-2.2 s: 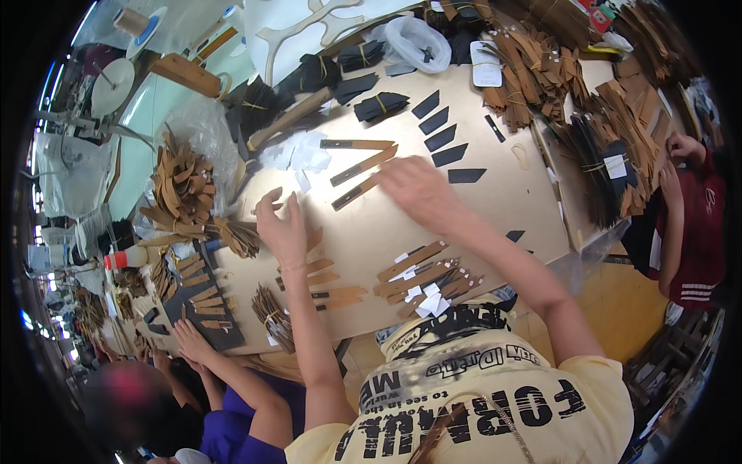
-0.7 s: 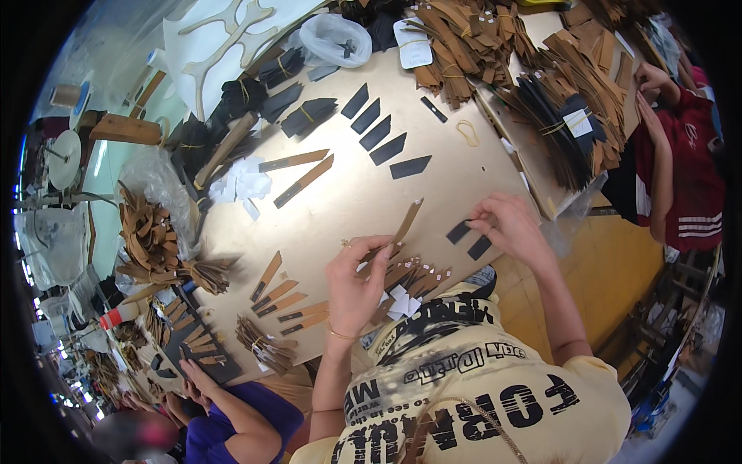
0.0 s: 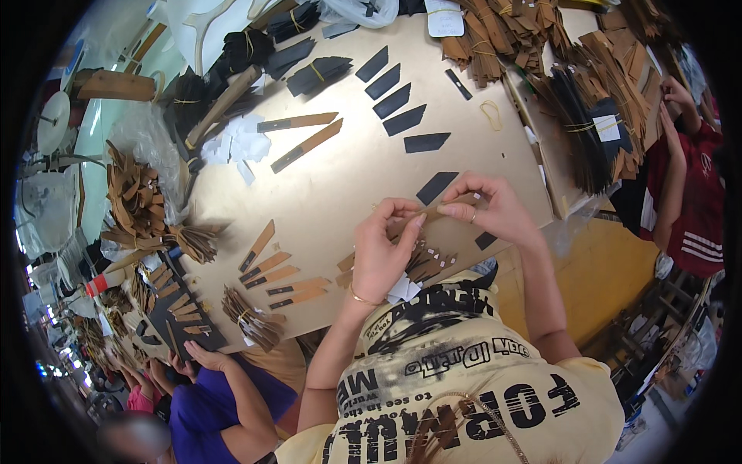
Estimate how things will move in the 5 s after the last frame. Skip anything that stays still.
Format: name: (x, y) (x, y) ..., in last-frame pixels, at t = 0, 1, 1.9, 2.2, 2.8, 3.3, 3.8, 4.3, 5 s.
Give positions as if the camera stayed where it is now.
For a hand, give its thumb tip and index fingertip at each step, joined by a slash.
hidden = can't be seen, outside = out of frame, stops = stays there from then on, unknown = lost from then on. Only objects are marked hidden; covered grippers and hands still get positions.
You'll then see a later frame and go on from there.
brown leather strip: (429, 213) (423, 207) (424, 187) (424, 186) (425, 186) (429, 185) (425, 185) (425, 182) (442, 180)
left hand: (419, 218)/(415, 208) (405, 209)/(402, 206) (405, 190)/(396, 188) (406, 189)/(398, 187) (406, 187)/(399, 187) (405, 187)/(398, 187) (406, 188)/(398, 187) (420, 191)/(416, 182) (342, 159)/(332, 145)
right hand: (443, 212)/(442, 193) (445, 205)/(446, 189) (446, 182)/(462, 161) (445, 182)/(463, 160) (449, 179)/(467, 154) (459, 177)/(475, 155) (461, 187)/(456, 170) (425, 195)/(421, 170) (441, 178)/(438, 169)

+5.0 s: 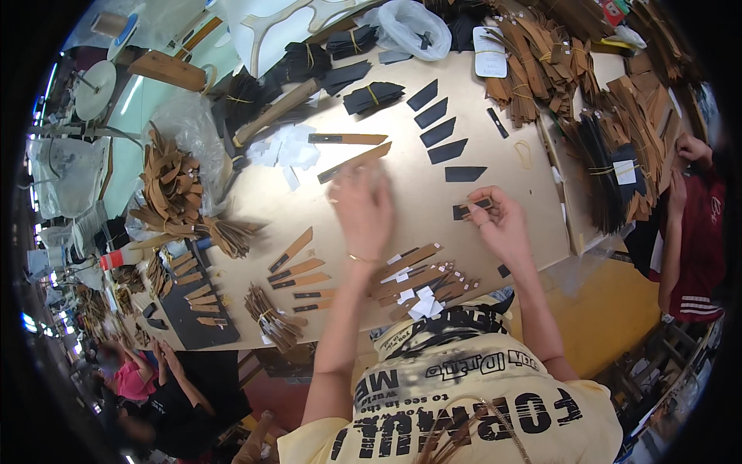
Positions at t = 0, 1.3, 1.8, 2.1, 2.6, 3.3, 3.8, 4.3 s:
brown leather strip: (473, 209) (468, 202) (470, 202) (468, 202) (467, 204) (458, 210) (460, 204) (453, 220)
black angled leather piece: (464, 211) (461, 209) (462, 208) (460, 209) (465, 208) (466, 206) (467, 204) (461, 226)
small white label: (291, 177) (289, 173) (284, 180) (341, 190) (454, 213) (456, 205) (458, 211) hidden
left hand: (385, 179)/(376, 164) (295, 176)/(286, 170) (295, 175)/(285, 172) (294, 177)/(286, 177) (451, 209)/(444, 205) (422, 213)/(429, 196) (434, 228)/(448, 206) (456, 233)/(447, 228)
right hand: (473, 207)/(470, 198) (470, 204)/(467, 196) (472, 202)/(469, 195) (470, 203)/(467, 195) (472, 204)/(469, 195) (459, 241)/(452, 214) (485, 211)/(490, 195) (476, 227)/(479, 217)

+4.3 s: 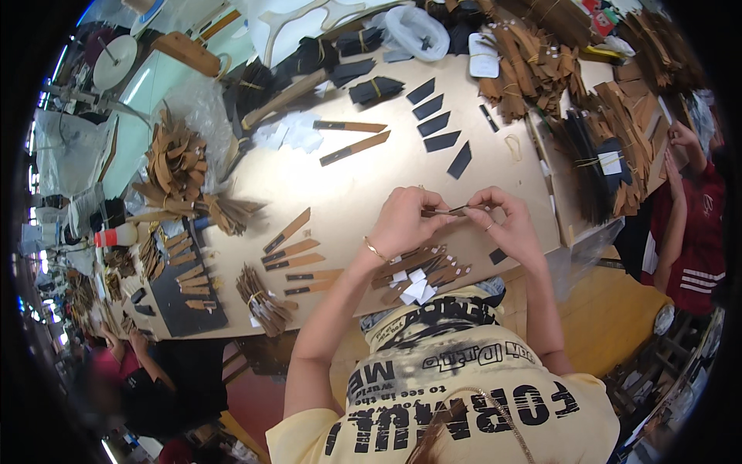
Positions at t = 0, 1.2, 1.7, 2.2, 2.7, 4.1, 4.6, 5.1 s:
brown leather strip: (446, 212) (385, 242) stops
brown leather strip: (355, 147) (357, 149) (405, 182) (438, 193) (469, 222) (459, 196) stops
black angled leather piece: (499, 255) (499, 255) (499, 255) (504, 251) (458, 194) stops
left hand: (449, 219)/(440, 215) (338, 169)/(339, 161) (378, 201)/(383, 193) (396, 216)/(402, 208) (435, 227)/(440, 223) (431, 229)/(447, 206) stops
right hand: (468, 213)/(471, 204) (449, 201)/(450, 190) (440, 213)/(446, 187) (503, 258)/(514, 246) (492, 194)/(490, 179) (472, 199)/(473, 181) (471, 200)/(473, 181) (480, 190)/(480, 173)

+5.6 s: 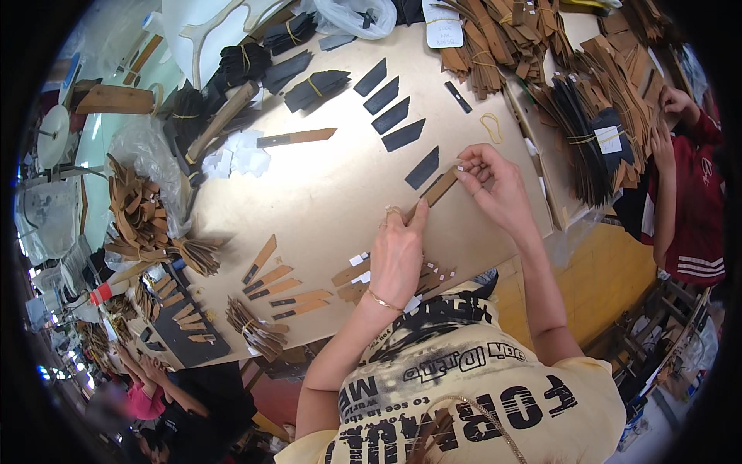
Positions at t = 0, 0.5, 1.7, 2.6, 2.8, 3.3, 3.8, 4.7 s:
brown leather strip: (435, 191) (434, 192) (435, 184) (437, 183) (437, 183) (436, 184) (427, 191) (419, 210)
small white label: hidden hidden hidden hidden hidden (413, 192) (413, 188) (408, 213)
left hand: (409, 232)/(422, 200) (409, 232)/(422, 200) (419, 205)/(417, 198) (261, 174)/(257, 166) (295, 183)/(293, 170) (413, 213)/(419, 197) (412, 214)/(413, 206) (243, 262)/(237, 250)
right hand: (464, 173)/(463, 158) (463, 181)/(455, 168) (437, 184)/(434, 177) (439, 181)/(434, 175) (437, 182)/(434, 175) (436, 181)/(432, 176) (430, 212)/(425, 189) (444, 196)/(444, 185)

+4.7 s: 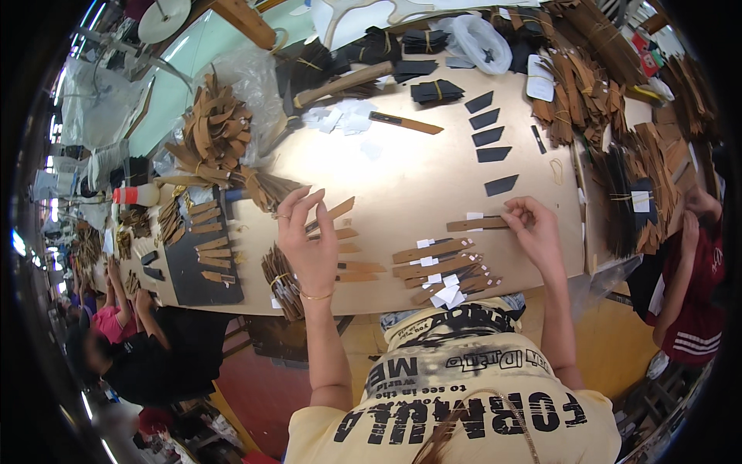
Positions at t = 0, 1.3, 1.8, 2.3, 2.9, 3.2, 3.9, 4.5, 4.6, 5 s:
brown leather strip: (480, 224) (429, 253) stops
small white label: (474, 220) (425, 245) stops
black angled leather piece: hidden hidden (413, 70) (429, 82) (446, 96) (441, 96) hidden hidden hidden (530, 16)
left hand: (321, 206)/(321, 193) (324, 223)/(319, 213) (339, 215)/(333, 198) (371, 207)/(367, 189) (434, 111)/(434, 86) (432, 108)/(430, 86) (436, 108)/(429, 86) (434, 111)/(429, 86) (435, 111)/(430, 85) (446, 90)/(433, 61)
right hand: (506, 216)/(508, 207) (475, 219)/(486, 194) (435, 80)/(437, 70) (442, 85)/(447, 76) (445, 101)/(447, 96) (440, 98)/(445, 92) (518, 70)/(508, 63) (503, 61)/(500, 59) (506, 64)/(503, 61) (517, 28)/(518, 19)

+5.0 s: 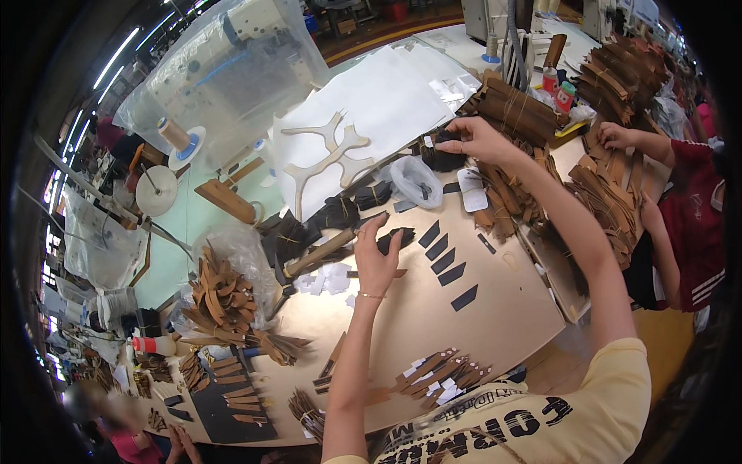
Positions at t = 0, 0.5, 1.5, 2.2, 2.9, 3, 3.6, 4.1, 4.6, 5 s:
banded bundle of black pieces: (395, 240) (395, 240) (395, 240) (395, 240) (397, 240) (397, 238) (381, 288) (392, 307) (399, 305) (414, 315)
black angled leather piece: (448, 137) (381, 212) (380, 198) (380, 200) (402, 231) (404, 231) hidden hidden hidden hidden
left hand: (400, 234)/(383, 213) (381, 221)/(376, 213) (378, 229)/(367, 208) (380, 227)/(370, 206) (397, 249)/(387, 226) (395, 249)/(388, 227) (394, 284)/(391, 266) (403, 297)/(411, 299) (406, 298)/(413, 304) (423, 315)/(426, 318)
right hand: (440, 156)/(440, 143) (388, 216)/(384, 209) (384, 191)/(387, 203) (389, 211)/(388, 198) (402, 239)/(406, 223) (400, 239)/(405, 222) (408, 298)/(405, 287) (420, 300)/(404, 285) (425, 299)/(416, 288) (428, 245)/(429, 241)

